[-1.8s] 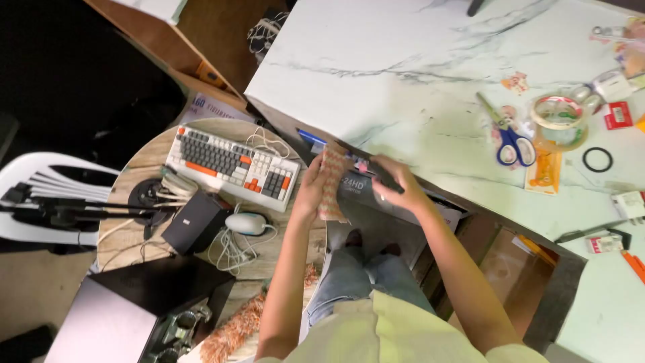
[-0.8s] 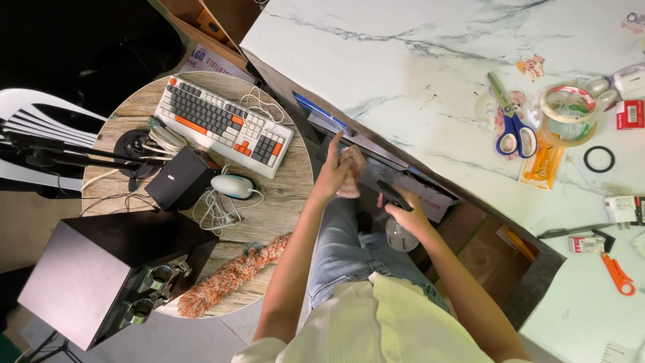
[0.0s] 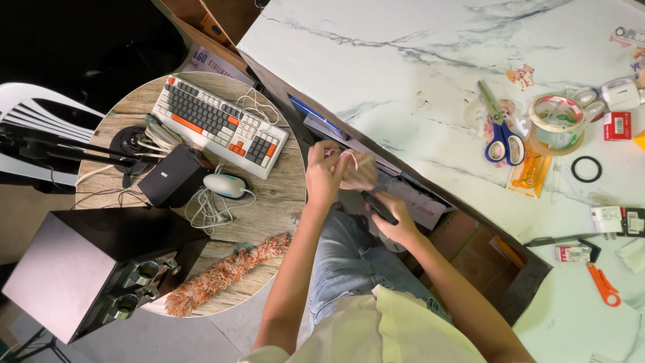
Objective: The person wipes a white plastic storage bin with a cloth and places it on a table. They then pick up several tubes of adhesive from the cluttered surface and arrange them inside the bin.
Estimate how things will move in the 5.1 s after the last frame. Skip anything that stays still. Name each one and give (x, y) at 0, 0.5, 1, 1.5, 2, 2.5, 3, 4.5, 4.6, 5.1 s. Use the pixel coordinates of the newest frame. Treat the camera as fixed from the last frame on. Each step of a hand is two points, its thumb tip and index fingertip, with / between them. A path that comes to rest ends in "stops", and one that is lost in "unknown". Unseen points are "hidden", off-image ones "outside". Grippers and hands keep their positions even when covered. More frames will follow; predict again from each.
pink zigzag-patterned cloth: (356, 169) (345, 178) (362, 151) (376, 127) (378, 145) (389, 173) (439, 168) (573, 301) (583, 305) (602, 291)
clear spray bottle with black trigger: (387, 222) (386, 215) (404, 158) (419, 95) (403, 111) stops
left hand: (349, 156)/(342, 157) (338, 142)/(340, 146) (351, 125)/(360, 128) (360, 106)/(373, 111) (369, 124)/(383, 125) (376, 148)/(388, 158) (435, 165)/(437, 169) (597, 295)/(561, 288) (607, 296)/(576, 292) (639, 267)/(610, 267)
right hand: (373, 214)/(370, 203) (374, 203)/(372, 198) (393, 144)/(398, 133) (398, 87)/(438, 58) (377, 155)/(397, 129) (399, 164)/(389, 164) (469, 148)/(456, 144) (617, 315)/(587, 305) (631, 316)/(596, 309) outside/(630, 278)

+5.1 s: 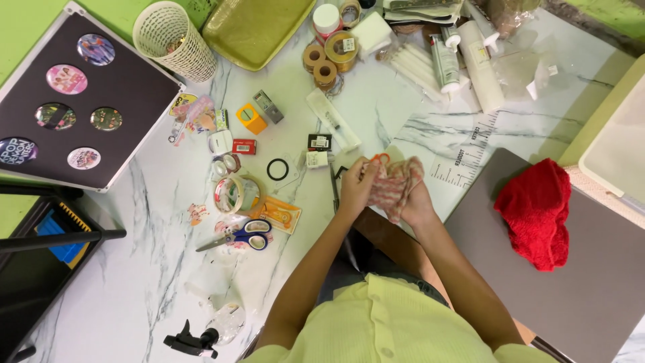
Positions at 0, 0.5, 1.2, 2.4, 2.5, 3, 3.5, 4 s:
pink zigzag-patterned cloth: (394, 186) (408, 179) (452, 159) (466, 118) (464, 111) (430, 139) (388, 177) (435, 159)
large B-7000 adhesive tube: (445, 64) (445, 64) (426, 53) (432, 147) (434, 145) (445, 150) (382, 120) (395, 121)
left hand: (376, 162)/(376, 174) (394, 159)/(397, 157) (421, 90)/(439, 78) (426, 162)/(421, 144) (430, 161)/(423, 138) (425, 134)/(420, 127) (376, 93)/(383, 97) (397, 102)/(382, 84)
right hand: (408, 161)/(384, 166) (421, 166)/(409, 168) (485, 147)/(453, 134) (464, 114)/(464, 106) (469, 111)/(468, 106) (476, 126)/(442, 125) (396, 153)/(389, 152) (459, 154)/(438, 136)

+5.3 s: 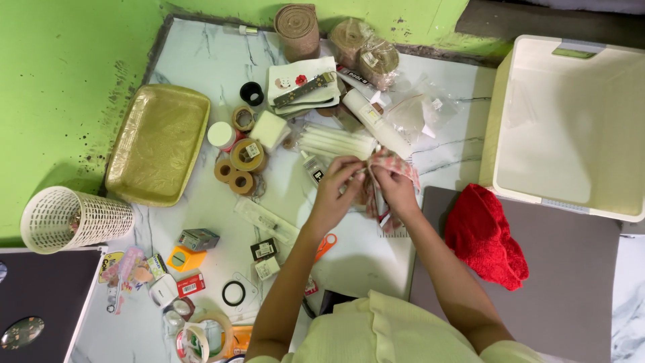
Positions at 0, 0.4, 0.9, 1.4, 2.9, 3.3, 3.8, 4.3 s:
pink zigzag-patterned cloth: (391, 179) (379, 160) (366, 168) (359, 217) (410, 170) (441, 152) (428, 169) (417, 186)
small B-7000 adhesive tube: (361, 176) (364, 185) (356, 192) (363, 194) (367, 171) stops
large B-7000 adhesive tube: (356, 82) (356, 82) (356, 82) (356, 82) (382, 76) (417, 128) (425, 204) (419, 225)
left hand: (361, 177)/(364, 166) (373, 192)/(358, 165) (349, 173)/(347, 158) (355, 162)/(360, 164) (368, 78)/(380, 70) (410, 134)/(413, 121) (410, 209)/(410, 181) (417, 229)/(409, 196)
right hand: (373, 168)/(373, 165) (384, 160)/(375, 161) (359, 173)/(357, 190) (374, 181)/(364, 202) (440, 152)/(406, 151) (438, 153)/(432, 141) (448, 158)/(433, 160) (417, 184)/(412, 179)

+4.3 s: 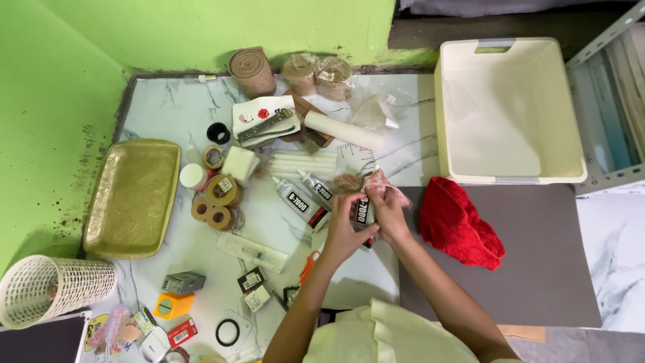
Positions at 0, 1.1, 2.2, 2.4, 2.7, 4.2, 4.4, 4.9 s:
pink zigzag-patterned cloth: (373, 188) (355, 196) (409, 205) (445, 207) (493, 205) (501, 154) (473, 154) (499, 167)
large B-7000 adhesive tube: (364, 214) (327, 185) (353, 190) (368, 175) stops
white plastic storage bin: (508, 111) (508, 111) (508, 111) (508, 111) (505, 85) (498, 81) (493, 81) (486, 89)
left hand: (376, 224)/(361, 195) (320, 157)/(314, 150) (335, 159)/(318, 143) (363, 157)/(355, 140) (444, 142)/(449, 131) (399, 121)/(404, 110) (448, 134)/(454, 121) (443, 139)/(436, 115)
right hand: (371, 185)/(368, 182) (349, 195)/(351, 185) (441, 190)/(420, 187) (486, 195)/(459, 185) (521, 223)/(512, 186) (489, 162)/(497, 152) (427, 162)/(430, 149) (510, 151)/(519, 146)

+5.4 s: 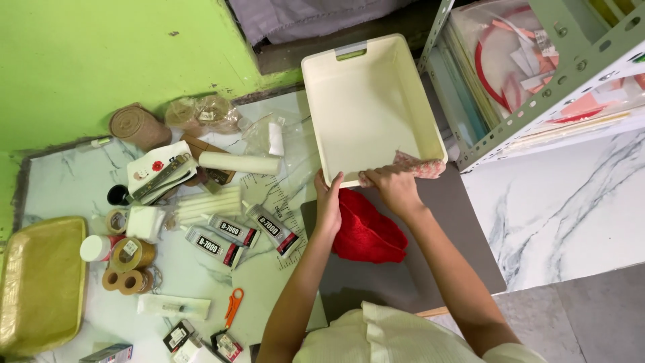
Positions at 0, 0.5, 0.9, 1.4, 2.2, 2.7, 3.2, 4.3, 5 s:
pink zigzag-patterned cloth: (413, 166) (317, 208) (329, 214) (332, 222) (369, 187) (324, 213) (361, 184) (335, 170) (346, 184)
white plastic storage bin: (372, 111) (350, 117) (380, 131) (371, 133) (362, 153) (332, 138) (337, 127) (343, 105) (355, 112)
left hand: (342, 174)/(321, 169) (290, 189)/(292, 174) (328, 188)/(293, 152) (327, 191)/(300, 171) (292, 198)/(272, 174) (274, 187)/(262, 177) (250, 227)/(249, 163) (339, 179)/(295, 162) (318, 170)/(285, 150)
right hand: (367, 179)/(366, 173) (325, 220)/(314, 204) (334, 220)/(337, 218) (346, 181)/(314, 178) (358, 199)/(366, 178) (329, 241)/(322, 206) (371, 193)/(362, 177) (342, 189)/(335, 202) (334, 218)/(339, 183)

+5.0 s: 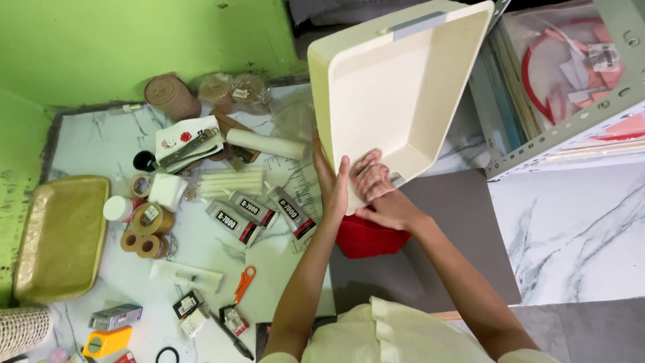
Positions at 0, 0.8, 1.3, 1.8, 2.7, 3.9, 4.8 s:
pink zigzag-patterned cloth: (370, 176) (378, 183) (362, 203) (366, 193) (405, 167) (406, 155) (378, 146)
white plastic storage bin: (393, 104) (393, 88) (388, 127) (412, 132) (391, 121) (375, 115) (428, 181)
left hand: (348, 158)/(315, 134) (314, 180)/(298, 120) (349, 170)/(310, 156) (359, 173)/(318, 146) (308, 133)/(306, 119) (340, 146)/(305, 134) (373, 156)/(362, 146)
right hand: (354, 209)/(363, 175) (379, 199)/(378, 185) (368, 218)/(370, 214) (357, 233)/(358, 200) (419, 177)/(415, 163) (409, 155)/(422, 140) (373, 167)/(371, 149)

